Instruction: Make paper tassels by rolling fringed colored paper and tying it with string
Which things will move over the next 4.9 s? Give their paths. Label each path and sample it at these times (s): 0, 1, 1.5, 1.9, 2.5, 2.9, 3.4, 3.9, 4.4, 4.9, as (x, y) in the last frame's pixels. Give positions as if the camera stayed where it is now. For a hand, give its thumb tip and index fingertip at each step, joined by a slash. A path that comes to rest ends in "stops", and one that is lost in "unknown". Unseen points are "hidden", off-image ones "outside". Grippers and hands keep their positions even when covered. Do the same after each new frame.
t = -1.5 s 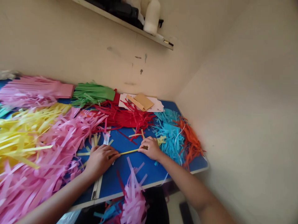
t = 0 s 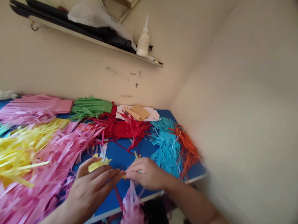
yellow fringed paper tassel: (123, 176) (121, 202) (119, 204) (117, 205) (117, 198) (117, 198) (117, 201) (115, 191) (117, 183) (118, 180)
left hand: (114, 175)/(125, 173) (116, 198)/(119, 191) unknown
right hand: (124, 175)/(123, 180) (116, 189)/(117, 189) (146, 139)/(145, 139) (128, 178)/(127, 178) (129, 186)/(130, 184) (132, 190)/(134, 188) (132, 194)/(135, 192) (134, 194)/(135, 194) (133, 194)/(134, 194) (134, 194)/(133, 198)

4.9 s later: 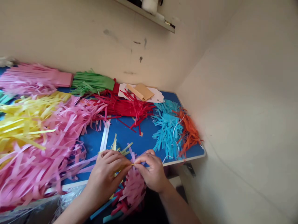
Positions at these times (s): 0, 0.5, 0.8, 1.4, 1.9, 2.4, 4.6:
yellow fringed paper tassel: (119, 151) (119, 150) (121, 152) (123, 152) (126, 154) (127, 182) (121, 189)
white string: (174, 130) (174, 130) (174, 130) (174, 130) (174, 130) (174, 130) (171, 143)
left hand: (130, 166)/(131, 166) (129, 167)/(133, 167) (130, 168)/(135, 168) (130, 168)/(135, 168) (130, 168)/(134, 168) (132, 169)/(130, 167) (125, 160)/(119, 176)
right hand: (133, 163)/(133, 166) (135, 163)/(135, 169) (137, 162)/(136, 167) (137, 164)/(137, 168) (139, 163)/(136, 169) (137, 169)/(135, 169) (151, 153)/(149, 161)

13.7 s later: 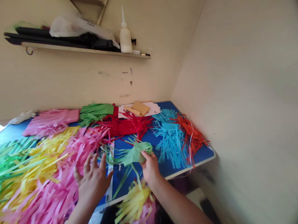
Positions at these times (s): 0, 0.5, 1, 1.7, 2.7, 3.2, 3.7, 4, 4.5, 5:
left hand: (111, 165)/(107, 153) (119, 162)/(127, 151) (129, 166)/(135, 159) (127, 158)/(127, 161) (128, 160)/(132, 159) (124, 164)/(128, 164) (126, 159)/(126, 162) (127, 156)/(123, 163) (119, 162)/(123, 156) (130, 158)/(133, 160)
right hand: (141, 150)/(143, 149) (139, 149)/(139, 147) (166, 133)/(168, 130) (140, 154)/(140, 156) (144, 147)/(145, 144) (150, 157)/(144, 156) (144, 151)/(145, 153) (143, 150)/(146, 152) (143, 153)/(141, 154) (143, 156)/(141, 154)

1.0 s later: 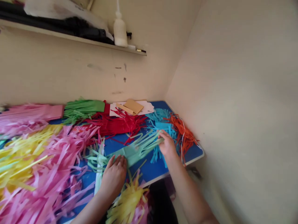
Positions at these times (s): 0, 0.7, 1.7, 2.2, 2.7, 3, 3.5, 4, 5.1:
left hand: (120, 168)/(126, 161) (119, 161)/(118, 163) (119, 162)/(124, 161) (115, 167)/(119, 166) (117, 161)/(117, 164) (118, 158)/(114, 166) (108, 164)/(114, 158) (122, 160)/(124, 162) (118, 161)/(116, 162)
right hand: (160, 134)/(162, 131) (132, 156)/(132, 158) (136, 148)/(138, 145) (142, 159)/(136, 158) (136, 152)/(138, 154) (136, 151)/(138, 153) (135, 155)/(134, 155) (135, 158)/(133, 155) (137, 153)/(139, 154)

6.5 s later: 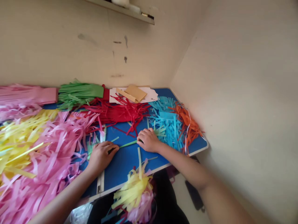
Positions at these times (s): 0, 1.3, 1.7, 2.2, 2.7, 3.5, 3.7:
light green fringed paper tassel: (128, 144) (125, 142) (120, 165) (128, 186) (115, 177) (126, 182) (126, 181)
left hand: (118, 147)/(118, 148) (120, 143)/(122, 146) (110, 161)/(120, 158) (123, 171)/(129, 166) (116, 169)/(117, 166) (128, 168)/(128, 167) (129, 167)/(130, 169)
right hand: (137, 141)/(140, 141) (128, 142)/(130, 143) (116, 163)/(121, 164) (122, 174)/(127, 165) (143, 120)/(142, 119) (132, 165)/(137, 158) (132, 166)/(136, 161)

